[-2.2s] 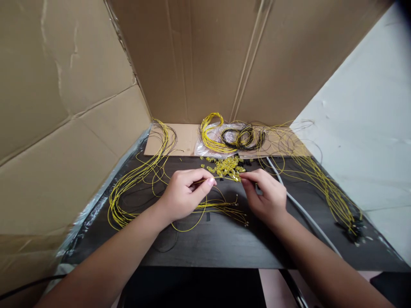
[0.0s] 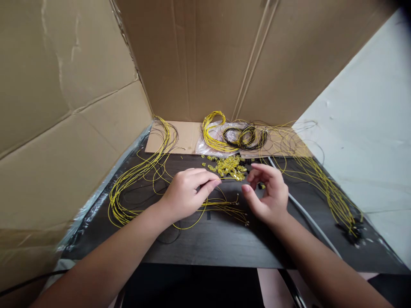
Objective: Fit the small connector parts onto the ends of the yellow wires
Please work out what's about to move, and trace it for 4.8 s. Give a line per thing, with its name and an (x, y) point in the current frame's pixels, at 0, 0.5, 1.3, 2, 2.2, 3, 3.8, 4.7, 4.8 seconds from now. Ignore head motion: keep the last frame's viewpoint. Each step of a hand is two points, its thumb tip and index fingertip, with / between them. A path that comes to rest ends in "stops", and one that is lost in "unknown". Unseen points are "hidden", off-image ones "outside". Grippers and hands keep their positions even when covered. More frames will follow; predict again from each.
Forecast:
left hand: (218, 182)/(220, 184) (216, 183)/(218, 185) (220, 194)/(221, 194) (221, 190)/(224, 190) (224, 192)/(227, 193) (224, 195)/(227, 198) (215, 186)/(216, 190) (216, 183)/(216, 186) (217, 182)/(218, 187)
right hand: (243, 187)/(251, 166) (238, 185)/(234, 184) (228, 192)/(229, 191) (236, 190)/(234, 182) (234, 193)/(232, 182) (232, 196)/(230, 196) (248, 172)/(245, 172) (232, 183)/(224, 180) (230, 185)/(222, 184)

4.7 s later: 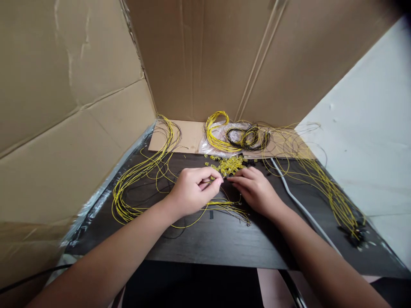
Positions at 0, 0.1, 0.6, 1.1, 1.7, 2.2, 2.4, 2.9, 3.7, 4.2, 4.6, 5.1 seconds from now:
left hand: (220, 181)/(220, 185) (221, 181)/(222, 186) (234, 192)/(236, 194) (235, 194)/(238, 190) (230, 192)/(231, 191) (229, 192)/(231, 193) (229, 193)/(231, 195) (227, 191)/(227, 195) stops
right hand: (235, 183)/(227, 179) (233, 185)/(225, 183) (239, 195)/(237, 181) (239, 193)/(238, 188) (239, 192)/(240, 190) (236, 193)/(237, 192) (235, 194)/(235, 192) (235, 194)/(234, 190) (236, 194)/(235, 193) (234, 195)/(234, 194) (234, 195)/(234, 186) (232, 193)/(232, 191)

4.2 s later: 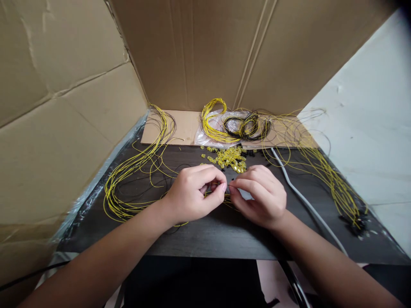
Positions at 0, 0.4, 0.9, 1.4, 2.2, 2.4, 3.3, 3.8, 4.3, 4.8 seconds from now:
left hand: (222, 186)/(224, 188) (221, 186)/(223, 189) (222, 183)/(222, 187) (219, 182)/(219, 184) (220, 183)/(222, 183) (220, 184)/(221, 183) (218, 180)/(219, 179) (221, 182)/(221, 181) (220, 182)/(221, 181) (217, 178)/(217, 178)
right hand: (231, 188)/(230, 187) (231, 188)/(229, 179) (229, 186)/(228, 184) (239, 181)/(238, 177) (228, 186)/(227, 185) (229, 185)/(230, 187) (239, 182)/(240, 180) (231, 185)/(227, 185) (233, 183)/(232, 186) (230, 183)/(227, 172)

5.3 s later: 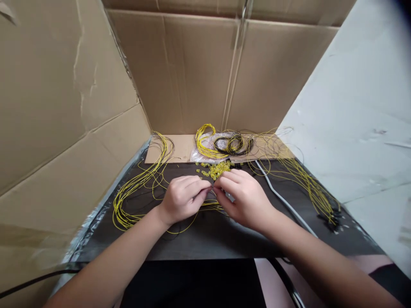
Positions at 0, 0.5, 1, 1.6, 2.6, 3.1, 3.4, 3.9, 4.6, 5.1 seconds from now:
small black connector: hidden (219, 191) (211, 186) (211, 182) (214, 185) (213, 186) (213, 186) (213, 187) (214, 187) (214, 184)
left hand: (207, 189)/(211, 188) (200, 181)/(201, 183) (208, 188)/(208, 191) (208, 186)/(210, 188) (215, 190)/(213, 195) (212, 187)/(212, 191) (211, 188)/(212, 191) (210, 189)/(211, 191) (217, 196)/(215, 192) (216, 190)/(215, 193)
right hand: (216, 189)/(218, 193) (222, 185)/(220, 186) (214, 188)/(211, 187) (215, 188)/(210, 184) (217, 185)/(214, 185) (215, 188)/(215, 188) stops

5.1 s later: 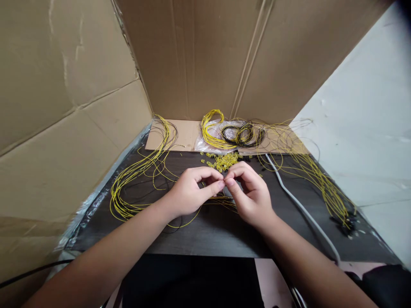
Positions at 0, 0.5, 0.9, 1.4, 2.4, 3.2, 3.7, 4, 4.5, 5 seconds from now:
left hand: (225, 185)/(224, 188) (224, 184)/(223, 188) (223, 185)/(222, 188) (223, 185)/(222, 189) (217, 185)/(220, 182) stops

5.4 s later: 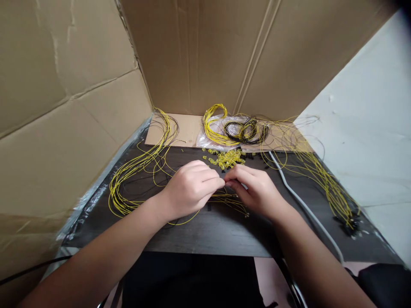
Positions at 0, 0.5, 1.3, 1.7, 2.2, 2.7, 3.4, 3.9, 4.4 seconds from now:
small black connector: (225, 182) (225, 178) (225, 173) (226, 177) (225, 176) (226, 176) hidden hidden hidden
left hand: (220, 186)/(223, 186) (222, 182)/(224, 181) (221, 179)/(223, 174) (222, 181)/(223, 174) (220, 180)/(222, 178) (220, 180)/(221, 181) (218, 176)/(217, 177) (217, 179)/(218, 178) (217, 180)/(219, 179)
right hand: (230, 182)/(225, 184) (231, 184)/(226, 181) (231, 179)/(227, 178) (230, 181)/(227, 181) (231, 181)/(228, 181) (230, 180)/(226, 180) (241, 185)/(233, 186) (235, 183)/(236, 185) (240, 181)/(232, 181)

